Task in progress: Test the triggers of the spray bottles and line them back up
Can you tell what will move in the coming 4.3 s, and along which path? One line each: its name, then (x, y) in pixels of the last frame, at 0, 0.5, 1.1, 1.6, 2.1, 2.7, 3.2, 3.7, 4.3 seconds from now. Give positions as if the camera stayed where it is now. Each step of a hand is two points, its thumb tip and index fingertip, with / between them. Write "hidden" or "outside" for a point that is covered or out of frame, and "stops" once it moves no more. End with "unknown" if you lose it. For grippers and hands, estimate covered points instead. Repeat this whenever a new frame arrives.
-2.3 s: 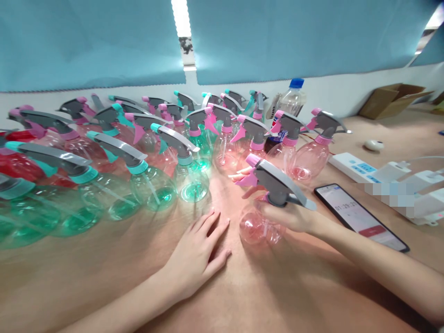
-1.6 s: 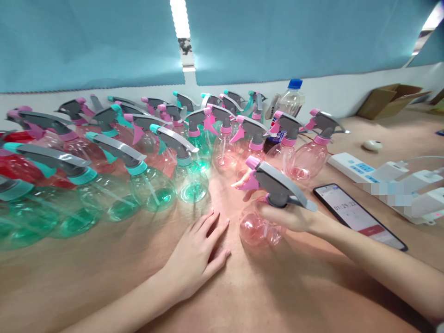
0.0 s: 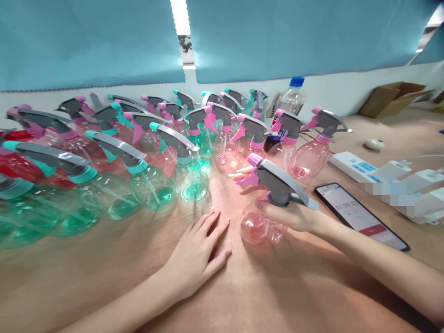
right hand: (262, 200)/(234, 177) (259, 200)/(233, 174) (261, 200)/(236, 173) (265, 204)/(257, 207) (267, 205)/(287, 207) (263, 202)/(237, 183) (252, 206)/(234, 176) (256, 206)/(248, 199) (254, 205)/(243, 195)

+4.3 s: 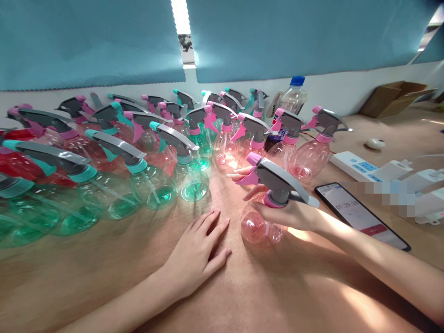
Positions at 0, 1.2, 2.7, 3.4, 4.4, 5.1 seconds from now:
pink spray bottle with grey trigger head: (270, 208) (273, 210) (270, 210) (260, 202) (224, 163) (225, 162)
right hand: (254, 204)/(243, 194) (262, 205)/(256, 198) (247, 203)/(247, 186) (256, 224)/(267, 197) (223, 177)/(233, 151) (246, 162)/(259, 143)

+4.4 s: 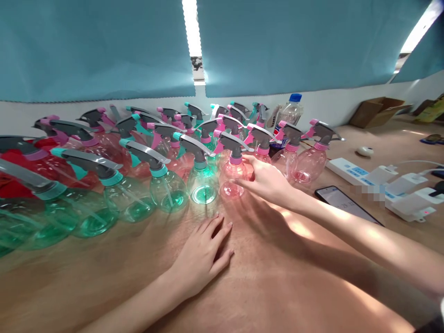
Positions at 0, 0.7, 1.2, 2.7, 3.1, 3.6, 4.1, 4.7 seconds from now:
pink spray bottle with grey trigger head: (262, 153) (263, 157) (268, 160) (325, 235) (315, 220) (313, 214) (301, 208) (287, 201)
left hand: (230, 250)/(233, 228) (250, 238)/(254, 224) (253, 237)/(258, 224) (272, 265)/(275, 219) (255, 264)/(264, 223) (259, 265)/(263, 228) (247, 262)/(252, 234) (245, 259)/(249, 234)
right hand: (234, 180)/(242, 157) (254, 166)/(264, 149) (258, 168)/(266, 155) (296, 224)/(288, 218) (292, 216)/(274, 180) (294, 210)/(277, 184) unknown

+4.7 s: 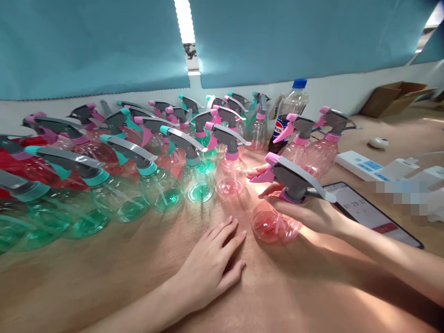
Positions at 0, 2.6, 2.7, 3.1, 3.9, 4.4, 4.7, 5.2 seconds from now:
pink spray bottle with grey trigger head: (285, 203) hidden hidden hidden (260, 217) stops
left hand: (241, 262)/(246, 235) (238, 254)/(242, 227) (238, 254)/(242, 228) (239, 253)/(242, 227) (225, 258)/(229, 232) stops

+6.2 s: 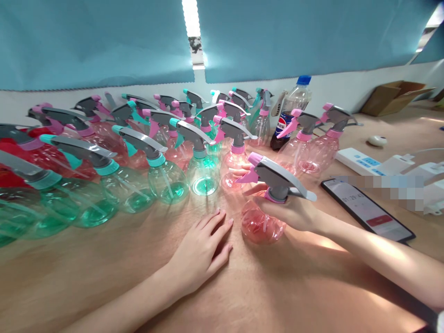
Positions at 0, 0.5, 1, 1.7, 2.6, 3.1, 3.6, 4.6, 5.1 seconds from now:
right hand: (258, 198)/(251, 194) (260, 199)/(250, 194) (261, 201)/(247, 190) (261, 198)/(249, 190) (262, 201)/(234, 173) (258, 199)/(238, 174) (260, 199)/(237, 178) (265, 198)/(259, 191) (258, 196)/(247, 185)

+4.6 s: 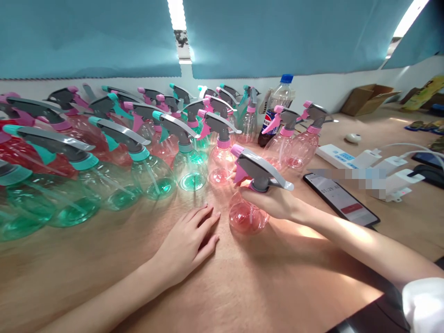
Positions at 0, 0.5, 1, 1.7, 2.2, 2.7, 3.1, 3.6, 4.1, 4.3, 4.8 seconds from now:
pink spray bottle with grey trigger head: (255, 195) (256, 195) (264, 191) (274, 186) (264, 151) (258, 147) stops
pink spray bottle with grey trigger head: (283, 140) (283, 140) (283, 140) (283, 140) (283, 140) (283, 140) (283, 140) (276, 140) (283, 145) (292, 151) (271, 192)
right hand: (247, 191)/(241, 183) (241, 189)/(230, 179) unknown

